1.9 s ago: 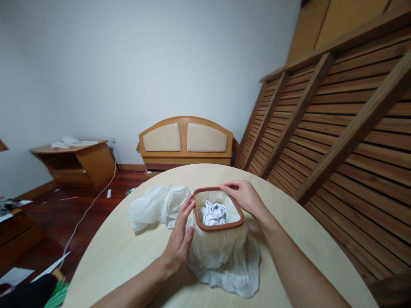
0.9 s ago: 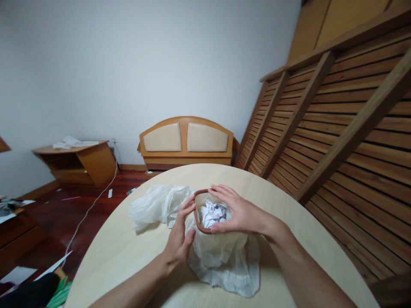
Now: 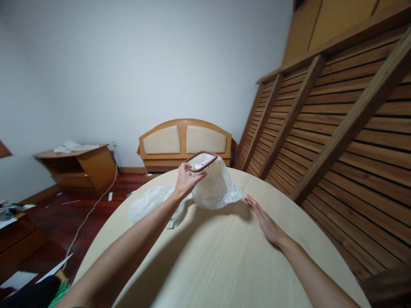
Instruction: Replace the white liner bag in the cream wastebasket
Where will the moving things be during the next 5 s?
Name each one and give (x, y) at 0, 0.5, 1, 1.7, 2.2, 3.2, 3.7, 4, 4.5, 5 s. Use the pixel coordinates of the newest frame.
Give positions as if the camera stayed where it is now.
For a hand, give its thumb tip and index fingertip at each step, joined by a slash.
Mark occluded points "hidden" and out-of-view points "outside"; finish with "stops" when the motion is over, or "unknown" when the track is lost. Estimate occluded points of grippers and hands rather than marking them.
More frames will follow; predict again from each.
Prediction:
cream wastebasket: (207, 181) (180, 172) (172, 176) stops
brown square rim ring: (201, 162) (170, 161) (168, 165) stops
white liner bag holding crumpled paper: (213, 187) (186, 175) (177, 179) stops
crumpled empty white plastic bag: (153, 205) (153, 205) (153, 205) (150, 205) (154, 220) (149, 201) stops
left hand: (204, 175)/(191, 169) (181, 167)/(167, 165) (183, 192)/(164, 176) (151, 201)/(153, 198) (148, 229)/(154, 218) (201, 208)/(203, 200) (206, 206)/(208, 198) stops
right hand: (253, 203)/(246, 195) (246, 207)/(241, 199) (243, 210)/(238, 203) (240, 213)/(236, 206) (240, 213)/(236, 207) (224, 205)/(225, 199) (219, 205)/(219, 196) stops

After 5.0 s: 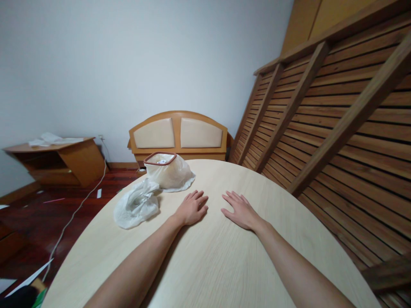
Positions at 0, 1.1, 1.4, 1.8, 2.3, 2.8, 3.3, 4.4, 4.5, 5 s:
cream wastebasket: (165, 171) (165, 171) (165, 171) (165, 171) (165, 171) (168, 171) (175, 174) (220, 207) (218, 208) (224, 215)
brown square rim ring: (160, 159) (160, 159) (160, 159) (160, 159) (160, 159) (160, 159) (171, 161) (214, 182) (213, 182) (220, 191)
white liner bag holding crumpled paper: (171, 175) (171, 175) (171, 175) (171, 175) (171, 175) (176, 175) (182, 178) (229, 222) (226, 224) (231, 233)

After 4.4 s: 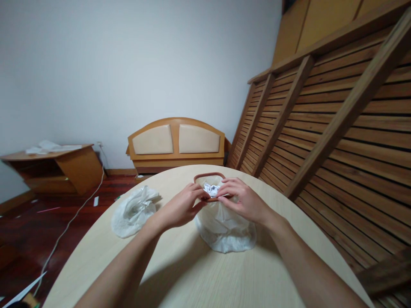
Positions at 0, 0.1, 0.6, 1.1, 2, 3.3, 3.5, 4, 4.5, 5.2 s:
cream wastebasket: (215, 210) (213, 211) (218, 217) (227, 224) (226, 231) (226, 231) (226, 231) (223, 225) (222, 225) (220, 229)
brown square rim ring: (210, 187) (208, 187) (214, 196) (224, 205) (224, 214) (224, 213) (224, 214) (222, 208) (222, 208) (217, 215)
white liner bag holding crumpled paper: (222, 223) (219, 225) (223, 233) (234, 239) (233, 245) (233, 245) (233, 245) (228, 239) (227, 239) (225, 236)
left hand: (208, 202)/(212, 202) (205, 203)/(209, 204) (210, 215)/(213, 216) (220, 234)/(223, 233) (206, 190)/(206, 192) (206, 190)/(208, 191) (206, 190)/(208, 191) (201, 190)/(202, 192) (201, 191)/(200, 193) (205, 191)/(203, 191)
right hand: (218, 198)/(214, 197) (216, 200)/(212, 200) (222, 193)/(217, 195) (231, 186)/(228, 183) (230, 188)/(229, 188) (230, 186)/(228, 187) (229, 186)/(228, 186) (236, 189)/(236, 194) (237, 198)/(237, 203) (229, 193)/(226, 194)

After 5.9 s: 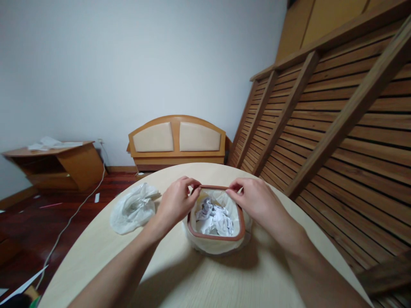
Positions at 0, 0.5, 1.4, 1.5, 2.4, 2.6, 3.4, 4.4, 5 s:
cream wastebasket: (216, 224) (216, 224) (217, 222) (216, 221) (215, 218) (215, 217) (212, 216) stops
brown square rim ring: (216, 213) (215, 213) (217, 211) (216, 208) (217, 205) (216, 202) (215, 199) (211, 191) (210, 193)
white liner bag holding crumpled paper: (217, 229) (217, 229) (216, 227) (215, 227) (213, 224) (212, 224) (211, 222) stops
left hand: (200, 188)/(201, 189) (199, 188)/(201, 189) (197, 188)/(198, 189) (196, 188)/(196, 189) (195, 187)/(195, 189) (193, 187)/(193, 188) (191, 186)/(193, 185) (187, 184)/(190, 184) (187, 183)/(190, 183)
right hand: (230, 189)/(229, 192) (229, 189)/(227, 192) (229, 187)/(229, 190) (230, 187)/(233, 192) (231, 188)/(232, 191) (230, 190)/(233, 195) (235, 192)/(235, 198) (223, 202)/(220, 186) (224, 201)/(226, 200)

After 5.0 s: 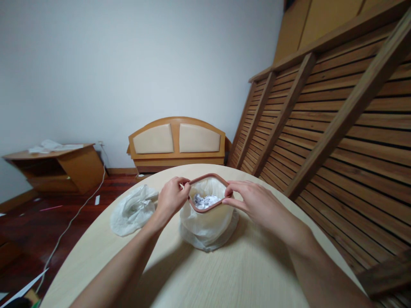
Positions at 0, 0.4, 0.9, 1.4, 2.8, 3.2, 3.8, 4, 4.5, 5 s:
brown square rim ring: (209, 192) (209, 192) (207, 189) (217, 199) (248, 189) (247, 196) (245, 197) (244, 197) (250, 188) (250, 189)
left hand: (187, 184)/(190, 184) (187, 181)/(190, 183) (186, 178)/(189, 178) (193, 180)/(197, 180) (213, 202)/(208, 186) (213, 202)/(209, 191) stops
right hand: (223, 200)/(225, 199) (224, 199)/(225, 199) (222, 196)/(221, 190) (232, 181)/(230, 179) (262, 187)/(264, 187) (261, 193)/(263, 194) (249, 203)/(250, 199) (254, 211)/(247, 205) (246, 196)/(242, 194) (234, 181)/(231, 181)

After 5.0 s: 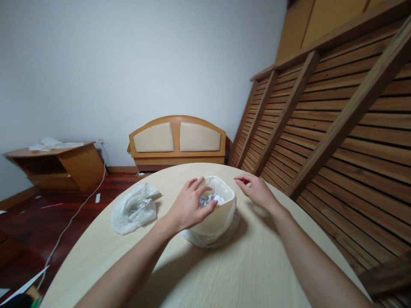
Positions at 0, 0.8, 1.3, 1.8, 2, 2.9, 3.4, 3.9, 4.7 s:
cream wastebasket: (212, 213) (214, 197) (210, 196) stops
white liner bag holding crumpled paper: (212, 218) (215, 201) (211, 200) (211, 200) (211, 201) (211, 197) (211, 198) (211, 198) (207, 195)
left hand: (216, 202)/(212, 191) (206, 191)/(206, 179) (186, 195)/(184, 185) (190, 222)/(198, 218) (189, 220)/(194, 221) (189, 221)/(194, 221) (191, 220)/(194, 219) (188, 209)/(188, 211) (181, 205)/(184, 202)
right hand: (237, 181)/(234, 180) (227, 177)/(224, 179) (237, 179)/(231, 175) (233, 222)/(230, 223) (231, 224)/(226, 223) (229, 220)/(226, 221) (234, 217)/(232, 218) (232, 216)/(230, 217) (228, 207)/(224, 205)

